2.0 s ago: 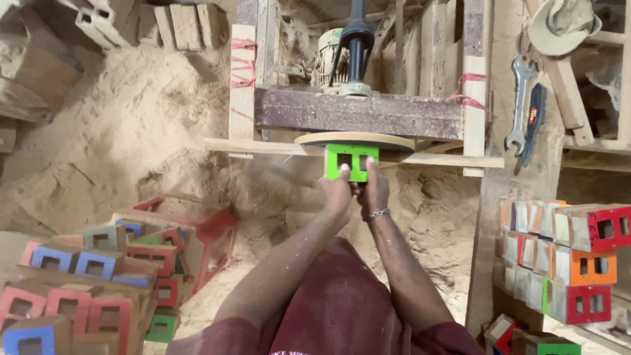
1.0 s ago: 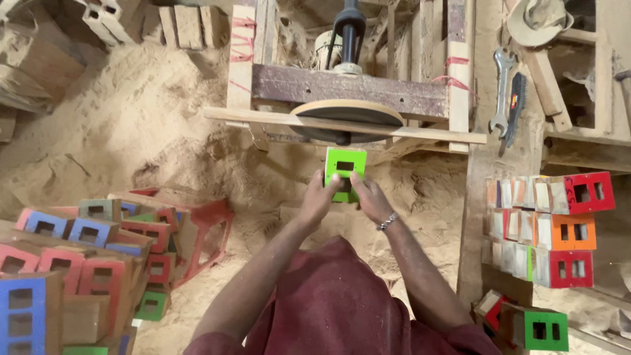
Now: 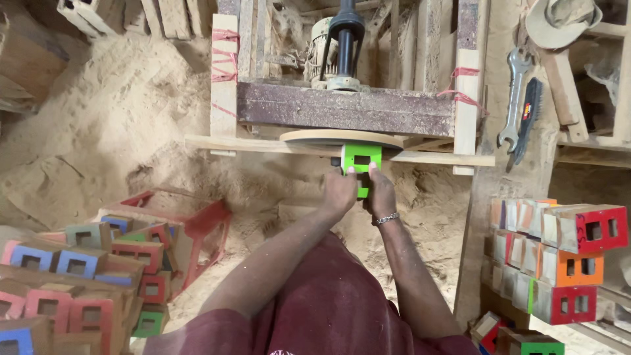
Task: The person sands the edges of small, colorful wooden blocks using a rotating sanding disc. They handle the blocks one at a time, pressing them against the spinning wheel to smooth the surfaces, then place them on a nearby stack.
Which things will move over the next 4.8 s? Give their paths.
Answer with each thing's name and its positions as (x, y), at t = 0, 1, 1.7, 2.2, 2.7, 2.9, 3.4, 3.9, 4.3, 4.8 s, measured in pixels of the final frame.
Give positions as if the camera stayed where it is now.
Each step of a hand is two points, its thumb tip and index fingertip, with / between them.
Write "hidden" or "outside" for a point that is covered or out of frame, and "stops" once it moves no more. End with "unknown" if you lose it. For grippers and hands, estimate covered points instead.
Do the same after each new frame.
lime green faced wooden block: (361, 169) (341, 231) (313, 155) (347, 163) (385, 151) (376, 210) (330, 176) (330, 164) (347, 166) (380, 154)
left hand: (352, 169)/(351, 176) (336, 251)/(333, 223) (310, 158)/(316, 157) (345, 167)/(348, 167) (383, 161)/(386, 162) (362, 219)/(324, 187) (321, 174)/(329, 180) (320, 162)/(325, 171) (339, 163)/(340, 171) (371, 149)/(375, 159)
right hand: (375, 164)/(360, 178) (352, 237)/(362, 221) (331, 156)/(321, 172) (370, 159)/(357, 175) (406, 149)/(393, 168) (394, 204)/(400, 208) (343, 176)/(327, 189) (342, 160)/(328, 180) (362, 160)/(348, 174) (395, 152)/(380, 171)

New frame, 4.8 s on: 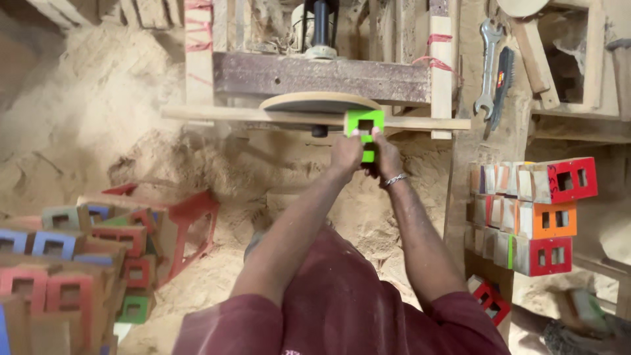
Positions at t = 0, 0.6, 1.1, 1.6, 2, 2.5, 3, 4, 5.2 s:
lime green faced wooden block: (365, 133) (329, 179) (322, 132) (326, 122) (339, 110) (440, 228) (538, 239) (567, 225) (567, 225)
red faced wooden block: (488, 302) (488, 302) (488, 302) (488, 302) (488, 302) (488, 302) (488, 302) (430, 271) (298, 136)
left hand: (356, 129)/(360, 140) (317, 173)/(326, 172) (317, 128)/(328, 129) (323, 123)/(332, 131) (323, 111)/(333, 117) (382, 221)/(389, 222) (328, 207)/(324, 202) (304, 200)/(301, 196) (282, 138)/(294, 141)
right hand: (378, 128)/(365, 149) (335, 190)/(358, 164) (345, 130)/(335, 137) (346, 128)/(339, 137) (349, 113)/(343, 129) (434, 247)/(417, 218) (480, 228)/(499, 229) (404, 256)/(444, 266) (319, 134)/(305, 151)

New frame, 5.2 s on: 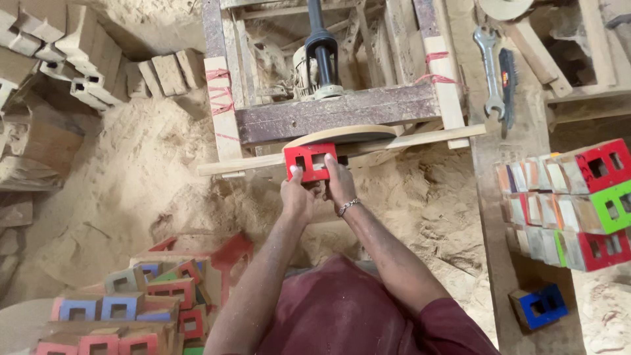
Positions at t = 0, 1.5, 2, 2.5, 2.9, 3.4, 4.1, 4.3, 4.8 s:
red faced wooden block: (311, 162) (347, 201) (320, 164) (353, 154) (371, 150) (380, 207) (312, 160) (312, 160) (341, 154)
left hand: (296, 166)/(307, 167) (338, 198)/(341, 193) (314, 170)/(319, 176) (345, 165)/(347, 174) (365, 161)/(365, 171) (374, 209)/(368, 193) (313, 163)/(318, 163) (311, 167)/(317, 169) (341, 163)/(347, 167)
right hand: (330, 156)/(319, 174) (355, 193)/(347, 192) (330, 155)/(324, 179) (364, 152)/(351, 167) (385, 147)/(375, 165) (391, 194)/(396, 192) (335, 150)/(332, 171) (333, 153)/(327, 175) (365, 147)/(353, 165)

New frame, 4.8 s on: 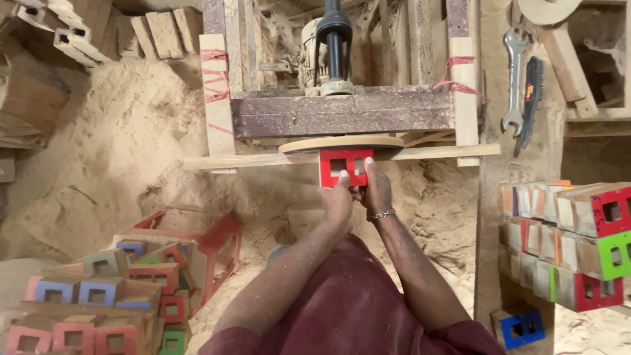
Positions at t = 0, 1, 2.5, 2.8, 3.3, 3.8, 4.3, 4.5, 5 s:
red faced wooden block: (346, 168) (355, 241) (369, 164) (390, 162) (362, 219) (335, 174) (332, 152) (337, 151) (378, 140)
left hand: (345, 170)/(351, 175) (347, 233)/(347, 215) (360, 164)/(360, 171) (383, 154)/(382, 163) (354, 209)/(357, 212) (322, 163)/(332, 164) (323, 144)/(331, 148) (329, 146)/(335, 149) (369, 132)/(376, 139)
right hand: (373, 158)/(357, 174) (362, 233)/(374, 212) (385, 160)/(374, 179) (405, 152)/(394, 173) (367, 221)/(382, 202) (358, 169)/(344, 171) (351, 146)/(344, 153) (358, 147)/(352, 152) (398, 133)/(388, 143)

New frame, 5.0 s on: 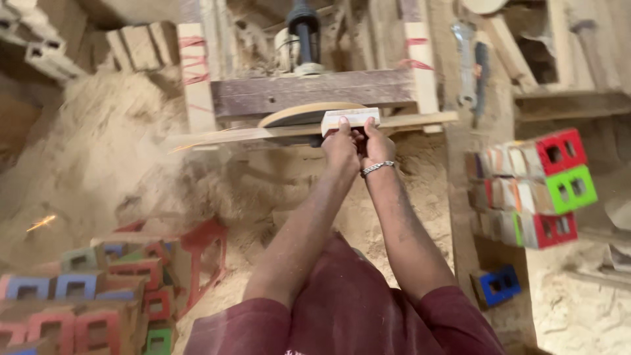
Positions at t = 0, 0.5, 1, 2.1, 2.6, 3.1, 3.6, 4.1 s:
red faced wooden block: (350, 122) (426, 203) (535, 226) (574, 228) stops
blue faced wooden block: (498, 285) (498, 285) (498, 285) (399, 229) (312, 192) (289, 155) (301, 146) (337, 140)
left hand: (342, 120)/(350, 126) (383, 191)/(390, 195) (350, 204)/(344, 207) (355, 249)/(351, 211) (297, 198)/(304, 187) (276, 156)/(289, 158) (285, 152)/(297, 159) (322, 144)/(333, 154)
right hand: (368, 119)/(361, 129) (429, 222)/(412, 202) (490, 229)/(505, 227) (407, 231)/(397, 219) (346, 182)/(334, 186) (315, 148)/(310, 166) (324, 142)/(319, 163) (361, 134)/(353, 154)

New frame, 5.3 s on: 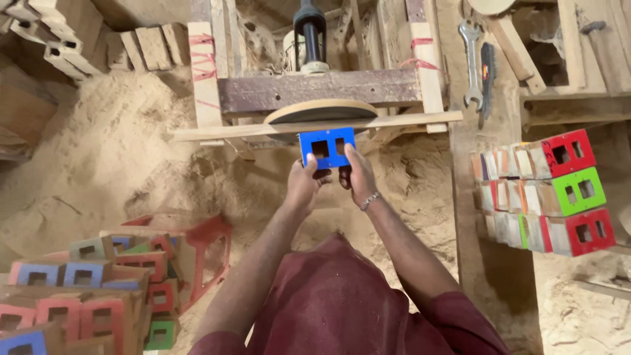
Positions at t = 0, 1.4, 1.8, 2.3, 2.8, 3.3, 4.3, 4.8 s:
blue faced wooden block: (327, 148) (306, 195) (315, 181) (304, 143) (322, 144) (355, 140) (304, 138) (315, 140)
left hand: (311, 153)/(322, 155) (301, 193)/(307, 184) (313, 183)/(320, 180) (292, 140)/(302, 151) (316, 141)/(318, 150) (347, 139)/(344, 146) (295, 143)/(304, 146) (307, 145)/(316, 149)
right hand: (350, 147)/(343, 159) (318, 190)/(331, 177) (326, 176)/(314, 187) (315, 131)/(306, 154) (336, 129)/(326, 150) (369, 128)/(357, 146) (326, 133)/(315, 152) (337, 132)/(328, 151)

